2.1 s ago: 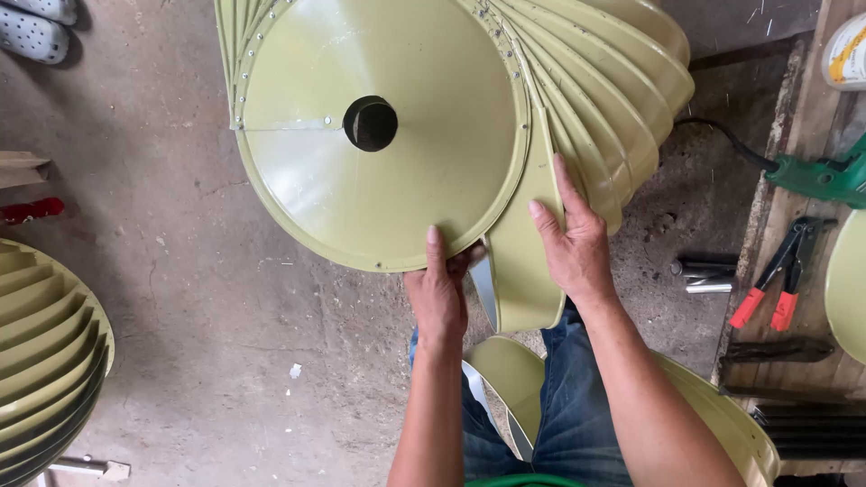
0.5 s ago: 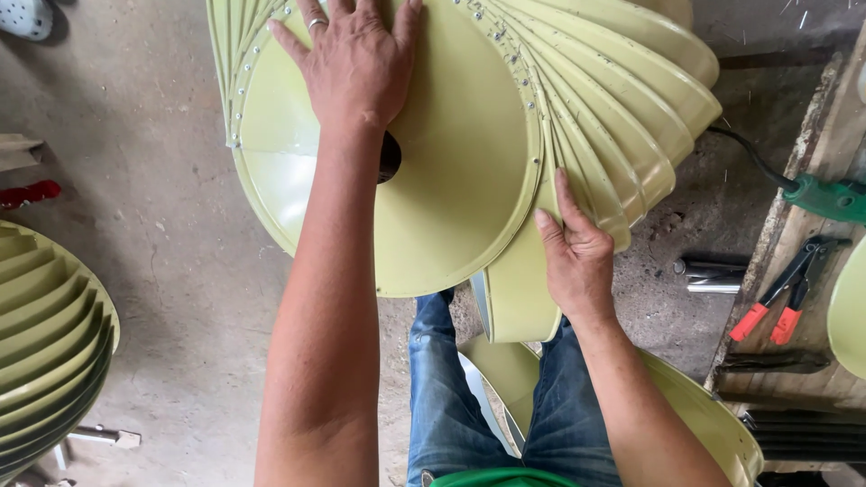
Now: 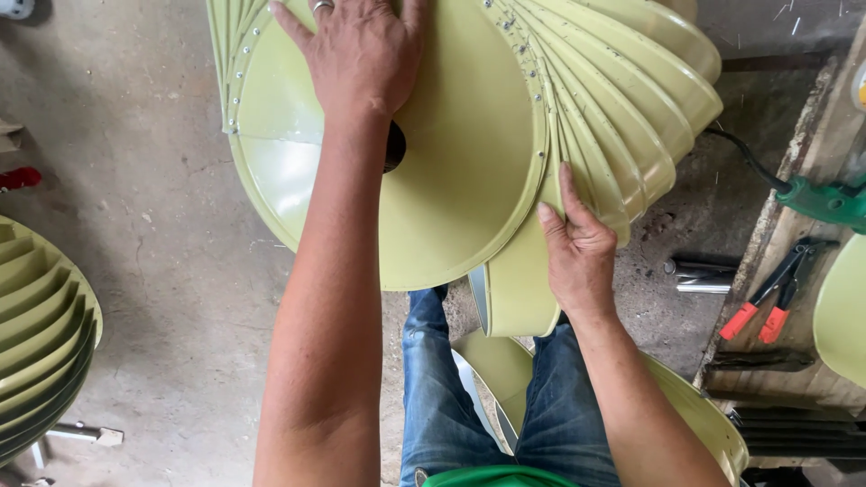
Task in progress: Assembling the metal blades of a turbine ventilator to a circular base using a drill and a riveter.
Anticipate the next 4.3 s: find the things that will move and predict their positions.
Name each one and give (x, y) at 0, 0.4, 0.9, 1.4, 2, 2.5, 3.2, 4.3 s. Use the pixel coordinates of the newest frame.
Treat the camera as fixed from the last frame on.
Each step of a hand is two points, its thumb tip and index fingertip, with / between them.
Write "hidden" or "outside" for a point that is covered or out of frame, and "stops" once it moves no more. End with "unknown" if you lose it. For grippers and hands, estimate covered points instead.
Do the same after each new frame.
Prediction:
pale green turbine ventilator assembly: (446, 115) (446, 116) (448, 117) (452, 115) (468, 97) (449, 121) (406, 155) (393, 162)
curved pale green metal blade: (521, 279) (525, 277) (529, 279) (541, 259) (520, 255) (514, 268) (512, 303) (498, 293)
green electric drill: (839, 204) (839, 204) (839, 204) (839, 204) outside outside outside (559, 283)
right hand: (542, 211)/(566, 167) (542, 206)/(564, 164) (542, 207)/(565, 164) (609, 275)/(626, 244) outside/(828, 208) outside outside (559, 344)/(583, 230)

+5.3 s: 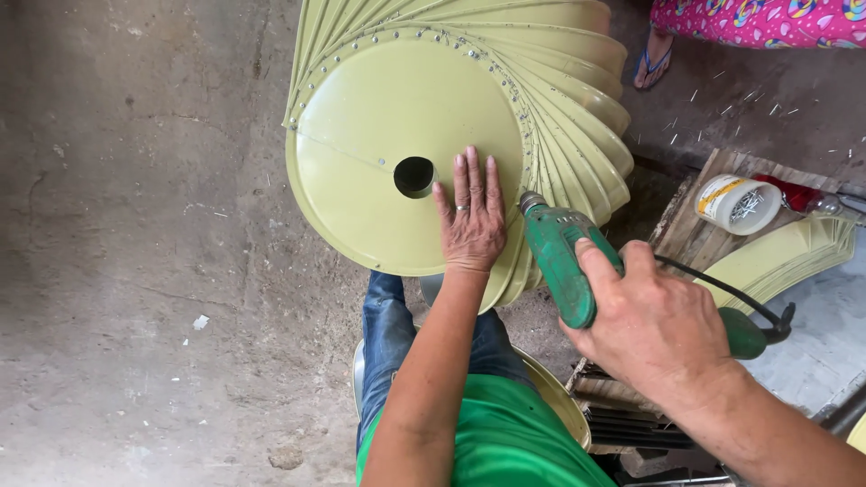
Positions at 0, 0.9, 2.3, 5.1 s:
pale green turbine ventilator assembly: (449, 142) (447, 144) (456, 143) (486, 145)
curved pale green metal blade: (501, 271) (500, 273) (512, 264) (596, 313)
green electric drill: (566, 260) (570, 249) (583, 245) (703, 275)
left hand: (490, 196)/(485, 158) (486, 198)/(482, 159) (489, 191)/(485, 152) (488, 163)/(502, 148)
right hand: (570, 315)/(581, 238) (573, 305)/(590, 229) (583, 305)/(611, 233) unknown

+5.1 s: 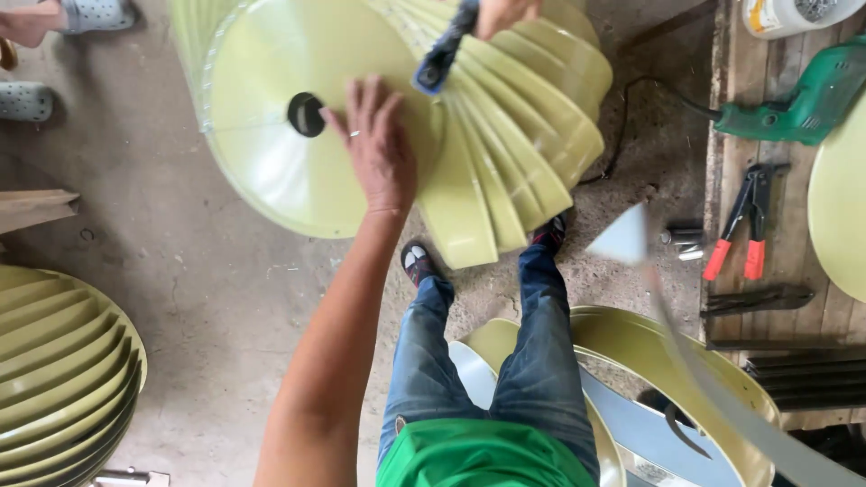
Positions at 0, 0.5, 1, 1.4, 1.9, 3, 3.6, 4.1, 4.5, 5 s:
pale green turbine ventilator assembly: (379, 101) (346, 121) (343, 137) (343, 144) (337, 136) (350, 125) (351, 115) (339, 109) (344, 124) (350, 136)
curved pale green metal blade: (455, 210) (290, 299) (290, 299) (290, 299) (290, 299) hidden hidden hidden hidden hidden
curved pale green metal blade: hidden (623, 288) (472, 267) (470, 273) (435, 257) (426, 264) (425, 254) (437, 278) (419, 260) (424, 265)
left hand: (392, 118)/(398, 97) (341, 211)/(220, 231) (318, 245)/(350, 230) (318, 244)/(348, 228) (327, 238)/(352, 220) (326, 61)/(310, 23) (359, 101)/(323, 69) (448, 167)/(415, 128) (327, 55)/(284, 2) (347, 59)/(309, 20)

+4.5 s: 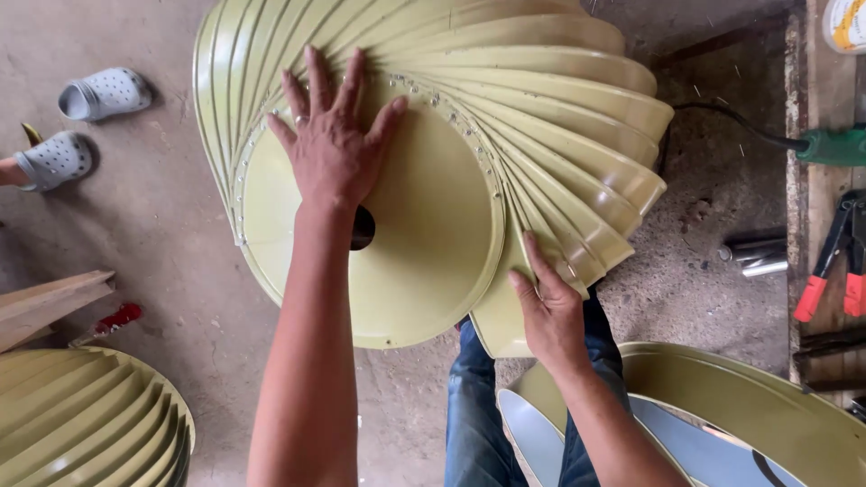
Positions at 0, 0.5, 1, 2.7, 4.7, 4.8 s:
curved pale green metal blade: (502, 311) (502, 313) (500, 307) (499, 311) (500, 286) (501, 294)
green electric drill: (839, 146) (839, 146) (839, 146) (839, 146) outside outside
left hand: (395, 96)/(344, 40) (421, 99)/(372, 57) (424, 102)/(370, 40) unknown
right hand: (512, 277)/(528, 236) (516, 273)/(535, 235) (513, 270)/(530, 234) (515, 254)/(531, 214) outside outside

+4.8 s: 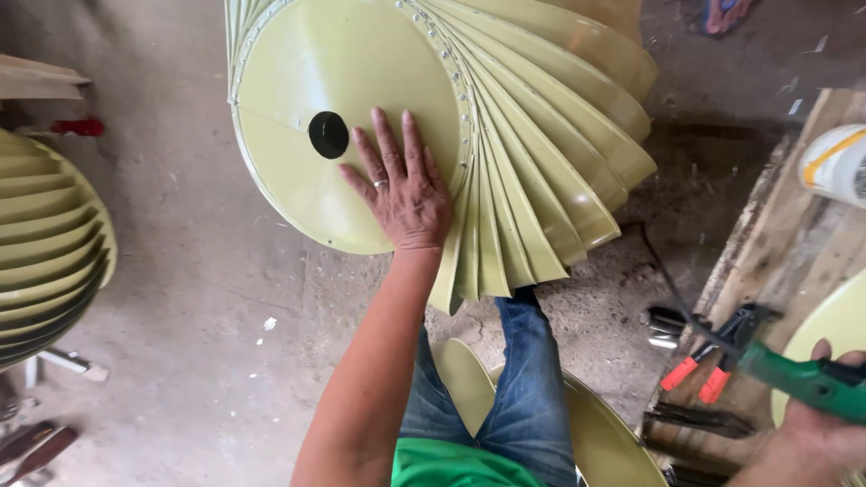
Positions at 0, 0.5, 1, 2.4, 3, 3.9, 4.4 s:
pale green turbine ventilator assembly: (413, 124) (374, 131) (370, 137) (372, 135) stops
curved pale green metal blade: (445, 268) (387, 282) (382, 291) (374, 293) stops
green electric drill: (819, 383) (573, 257) (480, 211) (359, 233) (347, 222) (372, 223) (383, 223)
left hand: (424, 152)/(404, 114) (422, 165)/(402, 120) stops
right hand: outside (619, 303)/(662, 229) (534, 242)/(555, 184) (418, 293)/(437, 197) (412, 280)/(424, 189) (430, 295)/(438, 199) (435, 288)/(440, 195)

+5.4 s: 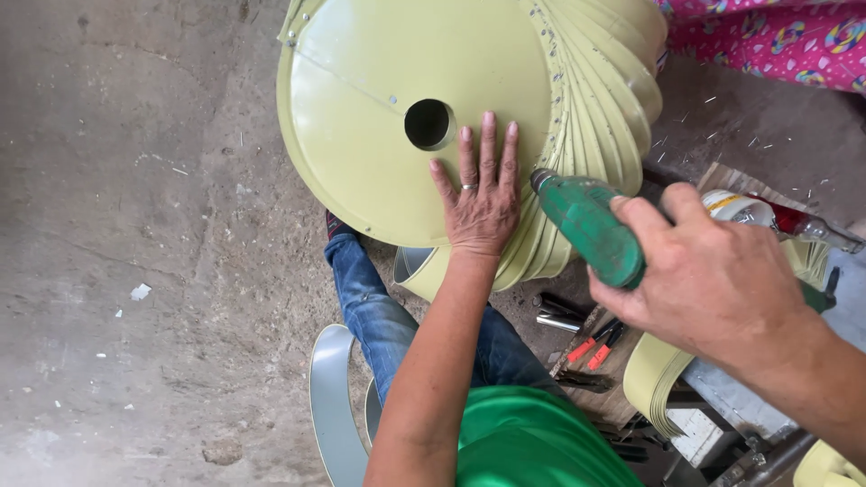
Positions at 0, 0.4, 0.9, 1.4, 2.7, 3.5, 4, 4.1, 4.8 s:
pale green turbine ventilator assembly: (463, 115) (470, 118) (497, 94) (543, 130) (515, 98) (505, 96) stops
curved pale green metal blade: (429, 276) (434, 276) (503, 275) (487, 268) (507, 250) (495, 257) stops
green electric drill: (593, 227) (649, 259) (719, 372) (734, 304) (757, 292) stops
left hand: (504, 166)/(508, 124) (507, 169)/(512, 124) (494, 158)/(488, 117) (517, 151)/(506, 108) (528, 124)/(522, 76) (519, 129)/(523, 81) stops
right hand: (598, 277)/(619, 212) (635, 315)/(671, 247) (754, 383)/(720, 358) (733, 321)/(718, 296) (531, 173)/(617, 135) (531, 176)/(610, 144) (531, 174)/(603, 143) (532, 176)/(607, 143) (529, 173)/(601, 147)

